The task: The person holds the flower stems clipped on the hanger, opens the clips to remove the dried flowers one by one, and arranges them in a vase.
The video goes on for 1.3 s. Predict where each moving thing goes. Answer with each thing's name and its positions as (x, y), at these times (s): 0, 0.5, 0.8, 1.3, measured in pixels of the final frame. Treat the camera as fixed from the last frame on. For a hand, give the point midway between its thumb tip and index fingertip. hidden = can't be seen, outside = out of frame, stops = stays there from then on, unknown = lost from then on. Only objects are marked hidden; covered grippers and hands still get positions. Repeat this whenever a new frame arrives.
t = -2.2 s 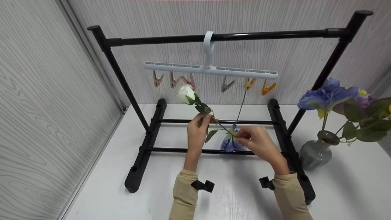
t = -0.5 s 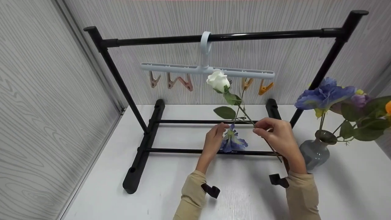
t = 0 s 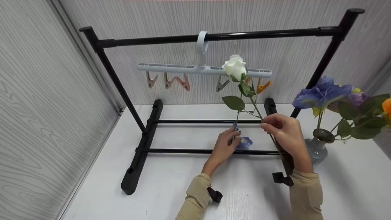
white rose with leafy stem: (249, 95) (277, 82) (289, 78) (313, 72)
blue iris with thin stem: (236, 132) (236, 137) (232, 139) (230, 142)
left hand: (238, 133) (234, 132) (230, 130) (230, 130)
right hand: (259, 121) (277, 114) (284, 112) (296, 110)

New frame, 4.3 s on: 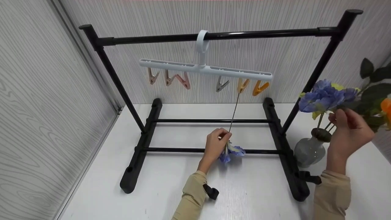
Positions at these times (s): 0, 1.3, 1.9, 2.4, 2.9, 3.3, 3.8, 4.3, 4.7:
white rose with leafy stem: (371, 84) (344, 84) (347, 86) stops
blue iris with thin stem: (229, 143) (229, 143) (225, 142) (224, 141) (228, 144) (228, 147) (228, 149) (235, 146) (240, 143)
left hand: (229, 132) (228, 132) (226, 128) (224, 124) (228, 124) (227, 119) (228, 119) (230, 122) (235, 127)
right hand: (336, 105) (326, 118) (294, 137) (281, 131) (275, 127) (274, 126) (273, 124) (264, 115) (254, 105)

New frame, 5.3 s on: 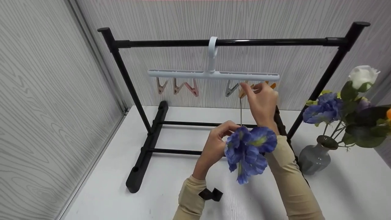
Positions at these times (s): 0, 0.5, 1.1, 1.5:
blue iris with thin stem: (247, 145) (204, 120) (195, 112) hidden
left hand: (239, 131) (212, 120) (205, 110) unknown

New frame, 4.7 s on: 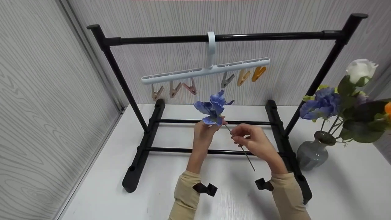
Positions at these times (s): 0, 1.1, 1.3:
blue iris with thin stem: (218, 114) (265, 96) (282, 91)
left hand: (221, 117) (213, 115) (213, 116)
right hand: (230, 134) (260, 121) (272, 116)

